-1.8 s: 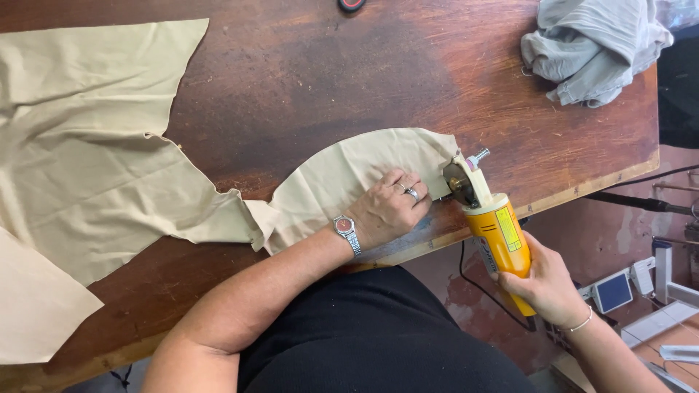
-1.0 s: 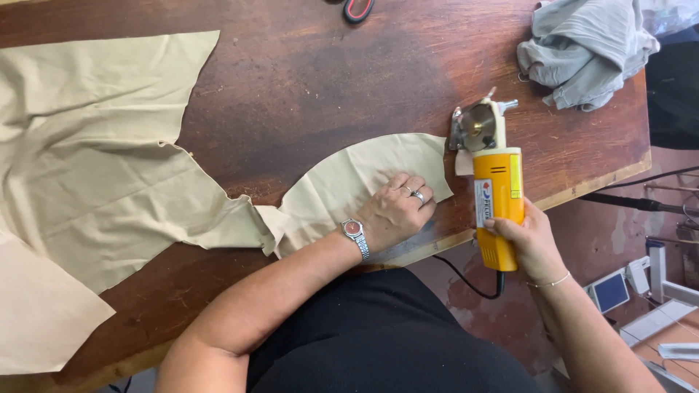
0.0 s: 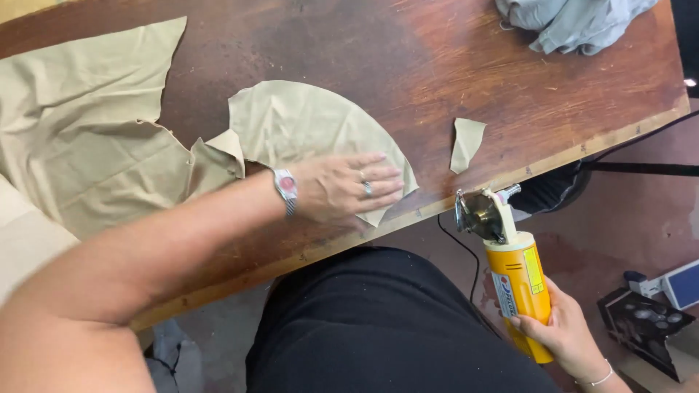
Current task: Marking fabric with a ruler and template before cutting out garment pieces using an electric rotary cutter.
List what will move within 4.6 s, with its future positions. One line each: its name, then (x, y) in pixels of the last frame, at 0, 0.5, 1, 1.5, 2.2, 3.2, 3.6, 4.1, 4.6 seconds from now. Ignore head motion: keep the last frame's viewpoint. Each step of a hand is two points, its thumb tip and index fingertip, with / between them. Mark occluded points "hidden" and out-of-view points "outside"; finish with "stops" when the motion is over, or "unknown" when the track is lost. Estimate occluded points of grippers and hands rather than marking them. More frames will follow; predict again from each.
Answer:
yellow electric rotary cutter: (513, 271) (477, 262) (464, 250) (461, 243) (469, 242) (465, 226) (469, 229) (468, 227) (467, 223)
left hand: (369, 234)/(401, 195) (392, 185)/(394, 185) (389, 181)/(391, 189) (382, 182)/(387, 193) (386, 178)/(393, 179) (389, 204)/(393, 157) (390, 203)/(397, 158) (390, 204)/(397, 158) (389, 206)/(391, 151)
right hand: (512, 316)/(512, 283) (478, 316)/(486, 272) (457, 305)/(472, 269) (452, 291)/(465, 258) (462, 293)/(474, 259) (462, 277)/(472, 239) (467, 281)/(476, 244) (465, 279)/(474, 240) (467, 275)/(476, 233)

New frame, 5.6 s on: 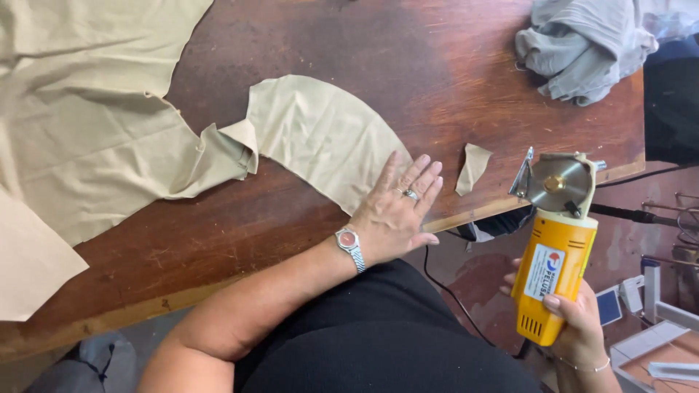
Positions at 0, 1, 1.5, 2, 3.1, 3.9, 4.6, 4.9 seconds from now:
yellow electric rotary cutter: (557, 246) (541, 283) (512, 290) (495, 280) (486, 255) (479, 246) (473, 236) (471, 231)
curved beige fabric piece: (330, 140) (408, 95) (413, 104) stops
left hand: (439, 241)/(441, 178) (490, 165)/(477, 98) (433, 205)/(415, 208) (410, 200)/(419, 217) (377, 219)/(366, 226) (376, 217)/(365, 227) (375, 217)/(363, 227) (366, 212)/(362, 229)
right hand: (549, 299)/(534, 255) (530, 339)/(514, 297) (512, 337)/(506, 304) (499, 325)/(491, 292) (492, 304)/(491, 267) (483, 293)/(482, 258) (479, 283)/(477, 252) (475, 280)/(474, 247)

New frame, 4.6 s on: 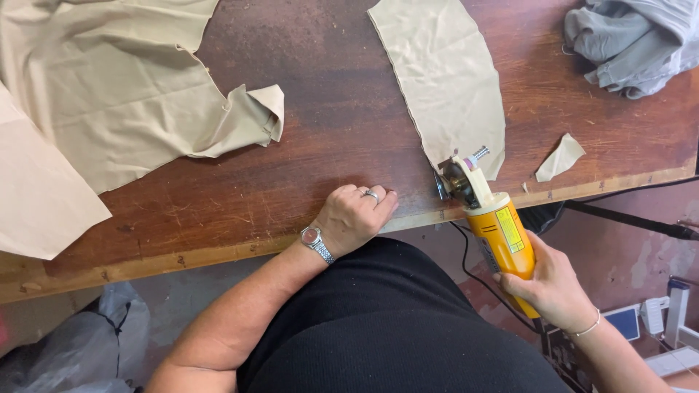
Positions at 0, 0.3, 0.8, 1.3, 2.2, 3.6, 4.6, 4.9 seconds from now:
yellow electric rotary cutter: (496, 227) (494, 221) (489, 212) (486, 204) (472, 175) (538, 82) (543, 103) (543, 103)
curved beige fabric piece: (444, 87) (444, 87) (444, 87) (444, 87) (444, 87) (444, 87) (421, 106) (423, 104)
left hand: (396, 195)/(382, 204) (386, 189)/(381, 206) (380, 190)/(381, 204) (387, 191)/(381, 206) (389, 191)/(391, 188) (465, 187)/(462, 187) (466, 195)/(462, 195) (466, 198)/(460, 197)
right hand: (497, 275)/(498, 243) (493, 271)/(496, 238) (490, 262)/(493, 231) (485, 253)/(489, 219) (474, 224)/(477, 188) (522, 138)/(582, 85) (476, 205)/(479, 208) (484, 204)/(482, 212)

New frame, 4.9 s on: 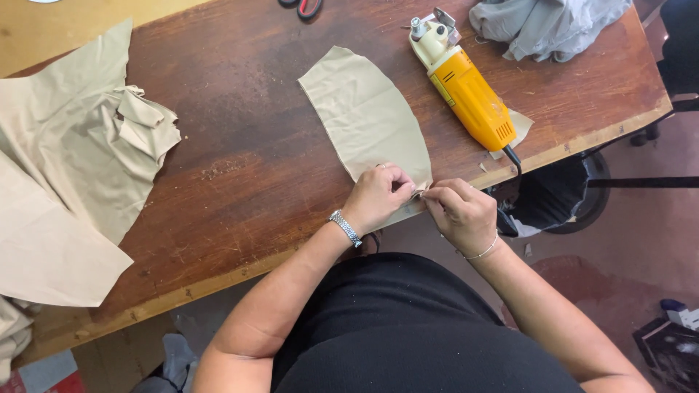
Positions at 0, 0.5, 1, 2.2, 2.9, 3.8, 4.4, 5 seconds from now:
curved beige fabric piece: (367, 120) (369, 125) (271, 9) (454, 249) (309, 132) (313, 113) outside hidden
curved beige fabric piece: hidden hidden (374, 137) (374, 137) hidden (302, 112) outside hidden
left hand: (412, 188)/(411, 189) (381, 144)/(383, 143) outside (363, 285)/(336, 271) (237, 101)/(238, 87) (256, 108)/(250, 108) (271, 198)/(272, 192) (240, 270)/(241, 263)
right hand: (428, 189)/(426, 196) (430, 197)/(430, 201) (427, 192)/(416, 178) (543, 261)/(561, 272) (358, 130)/(353, 115) (344, 102)/(347, 96) outside (185, 150)/(167, 138)

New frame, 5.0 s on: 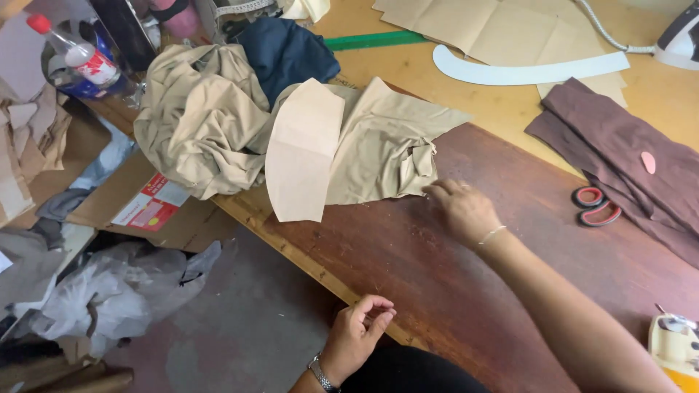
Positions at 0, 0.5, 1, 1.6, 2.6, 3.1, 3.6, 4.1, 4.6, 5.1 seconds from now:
large beige fabric length: (382, 144) (414, 188) (420, 198) (411, 196) (365, 144) (381, 155) (367, 174) (375, 180) (381, 165) (394, 177)
curved paper template: (303, 151) (303, 151) (329, 166) (336, 196) hidden hidden hidden hidden hidden hidden
left hand: (391, 314)/(392, 308) (326, 243)/(328, 239) (363, 263)/(370, 239) (317, 204)/(305, 187) (322, 195)/(323, 199) (318, 179)/(313, 185) (293, 170)/(289, 175) (287, 199)/(274, 193) (395, 224)/(402, 210) (419, 160)/(428, 144)
right hand: (429, 206)/(426, 189) (467, 289)/(464, 287) (514, 354)/(515, 354) (468, 293)/(471, 284) unknown

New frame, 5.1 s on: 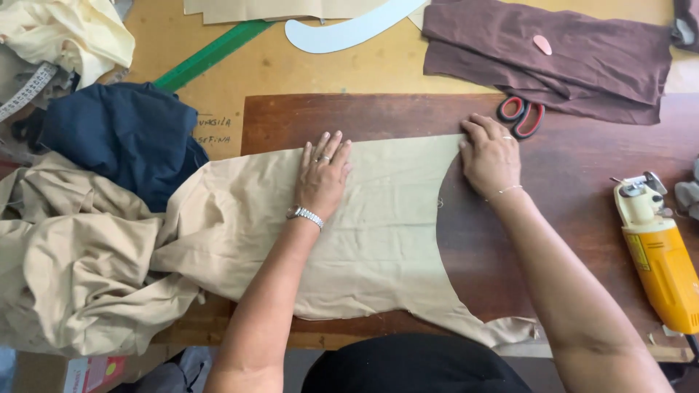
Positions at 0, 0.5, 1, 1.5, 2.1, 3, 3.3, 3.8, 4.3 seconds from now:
large beige fabric length: (344, 229) (340, 229) (329, 224) (320, 218) stops
green plastic ruler: (212, 55) (212, 55) (212, 55) (212, 55) (232, 50) (250, 27) (231, 5) outside (397, 265)
left hand: (349, 165)/(349, 143) (346, 157)/(348, 155) (383, 181)/(382, 153) (326, 182)/(300, 142) (197, 80)/(185, 66) (182, 66)/(193, 53) (158, 45)/(173, 41) (184, 27)/(187, 24) (393, 265)/(395, 265)
right hand: (460, 145)/(461, 125) (464, 143)/(469, 137) (425, 172)/(419, 142) (448, 230)/(457, 188) (422, 346)/(424, 326) (369, 384)/(379, 362) (360, 378)/(363, 357) (457, 369)/(451, 326) (391, 373)/(422, 336)

